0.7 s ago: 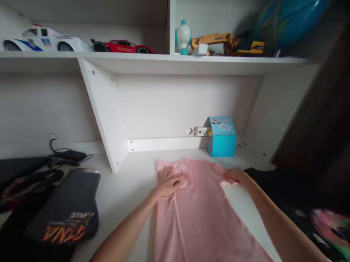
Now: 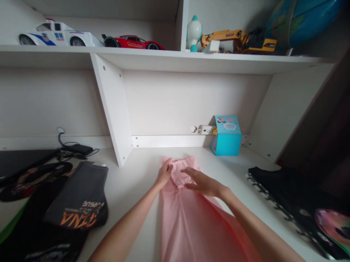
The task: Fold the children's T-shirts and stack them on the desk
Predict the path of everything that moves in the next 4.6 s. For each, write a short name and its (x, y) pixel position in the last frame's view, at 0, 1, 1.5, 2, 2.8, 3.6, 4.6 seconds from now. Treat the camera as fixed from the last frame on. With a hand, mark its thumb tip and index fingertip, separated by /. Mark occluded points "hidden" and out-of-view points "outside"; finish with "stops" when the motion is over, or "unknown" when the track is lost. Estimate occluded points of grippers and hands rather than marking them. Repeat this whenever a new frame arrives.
pink T-shirt with lettering: (191, 215) (185, 211) (193, 226) (205, 228) (196, 196) (201, 199) (191, 216)
left hand: (173, 166)/(174, 161) (199, 180)/(196, 168) (199, 227)/(198, 192) (179, 261)/outside (173, 169)/(175, 168) (182, 198)/(186, 197) (157, 187)/(156, 188)
right hand: (189, 188)/(183, 174) (206, 254)/(202, 221) unknown

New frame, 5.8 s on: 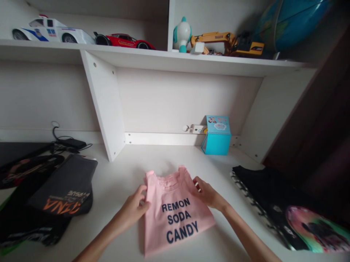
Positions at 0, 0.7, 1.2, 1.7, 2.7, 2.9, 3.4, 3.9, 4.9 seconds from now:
pink T-shirt with lettering: (176, 213) (298, 201) (294, 203) (278, 214) stops
dark gray printed T-shirt: (67, 187) (67, 187) (67, 187) (75, 191) (165, 186) (172, 182) (185, 169) (202, 196) (183, 201)
left hand: (148, 202)/(150, 193) (271, 202)/(265, 182) (188, 191)/(190, 183) (80, 162)/(79, 161) (192, 199)/(196, 201) (194, 215)/(205, 191) (171, 152)/(167, 147) (144, 124)/(141, 127) (164, 174)/(166, 168)
right hand: (192, 190)/(192, 189) (317, 186)/(307, 183) unknown

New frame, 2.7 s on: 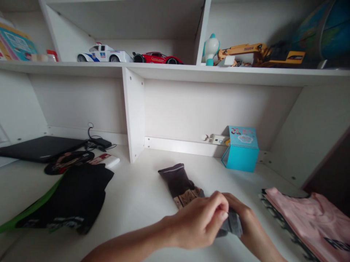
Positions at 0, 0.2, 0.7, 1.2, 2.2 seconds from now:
dark gray printed T-shirt: (189, 195) (195, 192) (215, 181) (239, 216) (204, 216)
left hand: (225, 217)/(229, 220) (226, 235)/(239, 210) (203, 162)/(198, 157) (173, 132)/(169, 134) (185, 182)/(186, 176)
right hand: (224, 214)/(213, 205) (244, 207)/(245, 208) (272, 175)/(266, 169) unknown

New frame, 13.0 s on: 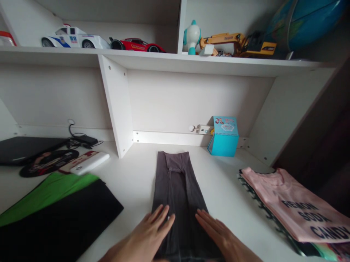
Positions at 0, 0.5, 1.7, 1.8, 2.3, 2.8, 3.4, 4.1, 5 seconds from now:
dark gray printed T-shirt: (178, 204) (187, 208) (188, 146) (187, 156) (188, 177) (184, 195) (183, 193) (235, 206) (325, 199)
left hand: (169, 256)/(177, 213) (160, 211)/(165, 210) (168, 147)/(174, 141) (165, 163)/(174, 157) (182, 189)/(186, 184) (161, 173)/(158, 174) (154, 180)/(152, 176) (193, 208)/(191, 186) (255, 216)/(251, 194)

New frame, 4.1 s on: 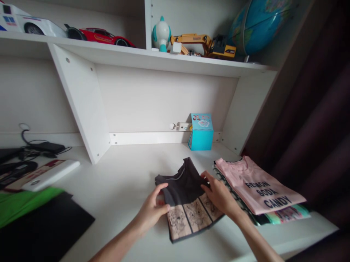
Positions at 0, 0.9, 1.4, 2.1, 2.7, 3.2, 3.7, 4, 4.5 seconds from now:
dark gray printed T-shirt: (187, 200) (257, 184) (231, 176) stops
black T-shirt with white print: (46, 229) (46, 229) (19, 253) (43, 213) (112, 202) (139, 206) (174, 190) (157, 127) (159, 188)
left hand: (169, 206)/(169, 184) (223, 203)/(221, 183) (65, 204)/(67, 195) (100, 152)/(106, 155) (149, 164)/(147, 168) (114, 193)/(111, 188) (98, 169)/(109, 163) (100, 105)/(107, 101) (123, 227)/(141, 214)
right hand: (205, 185)/(202, 179) (243, 178)/(243, 166) (225, 184)/(220, 178) (121, 174)/(125, 153) (172, 164)/(175, 160) (191, 186)/(196, 188) (203, 147)/(203, 157) (218, 100)/(216, 95) (215, 207)/(205, 196)

